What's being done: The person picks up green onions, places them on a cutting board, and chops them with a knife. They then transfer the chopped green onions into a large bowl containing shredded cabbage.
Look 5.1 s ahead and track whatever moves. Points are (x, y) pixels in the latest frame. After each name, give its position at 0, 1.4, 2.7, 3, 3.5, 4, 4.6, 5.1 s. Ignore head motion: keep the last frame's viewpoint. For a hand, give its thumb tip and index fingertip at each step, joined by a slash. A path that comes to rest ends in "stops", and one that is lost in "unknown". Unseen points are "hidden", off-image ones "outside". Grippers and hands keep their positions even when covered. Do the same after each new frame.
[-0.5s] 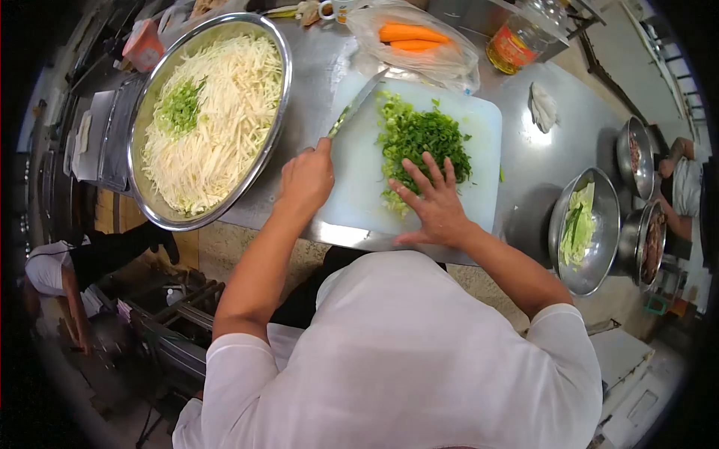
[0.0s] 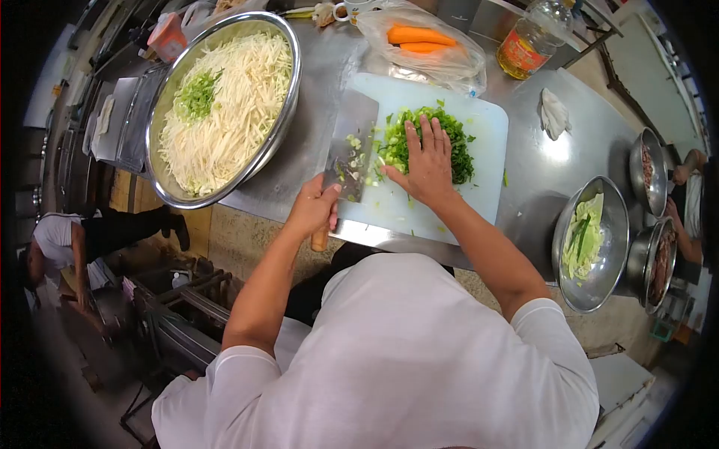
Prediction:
cleaver with wooden handle: (348, 152) (163, 111) (418, 146) (380, 167) (406, 160) (192, 119) (160, 110) (385, 105)
pile of chopped green onions: (425, 146) (162, 77) (440, 156) (427, 149) (420, 133) (192, 90) (199, 102) (199, 102)
left hand: (339, 183)/(341, 184) (172, 126)/(177, 130) (378, 174)/(371, 175) (371, 202)/(368, 206) (400, 195)/(398, 200) (202, 159)/(206, 164) (167, 148)/(172, 152) (350, 143)/(346, 142)
right hand: (385, 166)/(409, 123) (167, 90)/(164, 73) (428, 185)/(469, 122) (418, 174)/(446, 126) (399, 150)/(418, 120) (179, 114)/(181, 74) (235, 53)/(230, 69) (442, 141)/(441, 141)

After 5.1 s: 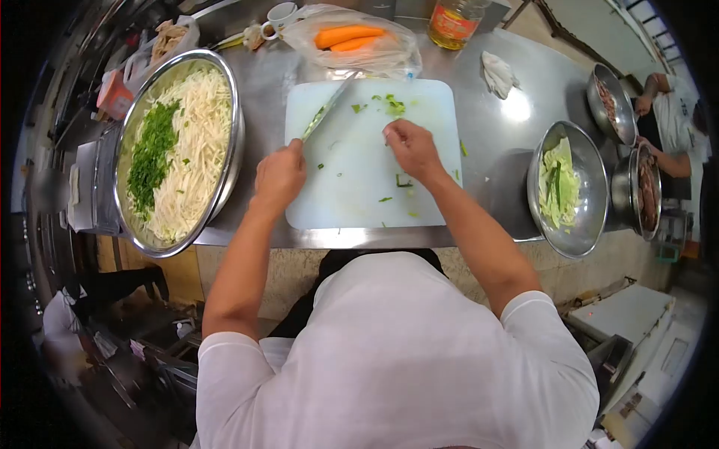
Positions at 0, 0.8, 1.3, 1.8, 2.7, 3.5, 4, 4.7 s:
cleaver with wooden handle: (325, 110) (370, 147) (363, 150) (347, 164) (370, 114) (368, 119) (305, 169) (356, 182)
left hand: (301, 155)/(297, 155) (345, 197)/(339, 197) (345, 192)/(339, 203) (339, 205)/(333, 217) (359, 153)/(353, 156) (353, 165)/(349, 172) (296, 204)/(296, 206) (357, 220)/(357, 223)
right hand: (388, 129)/(388, 130) (398, 160)/(403, 152) (463, 138)/(470, 131) (441, 151)/(442, 150) (377, 140)/(377, 141) (362, 145)/(362, 136) (410, 105)/(407, 102) (394, 183)/(424, 130)

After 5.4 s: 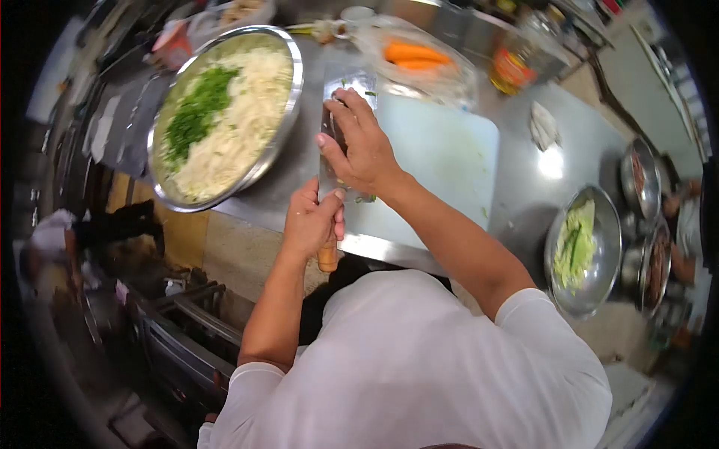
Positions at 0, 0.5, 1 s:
cleaver with wooden handle: (344, 146) (162, 145) (170, 110)
left hand: (342, 188)/(343, 186) (172, 187)/(174, 183) (173, 144)/(175, 137)
right hand: (326, 133)/(337, 98) (206, 72)/(210, 66) (179, 139)/(172, 105)

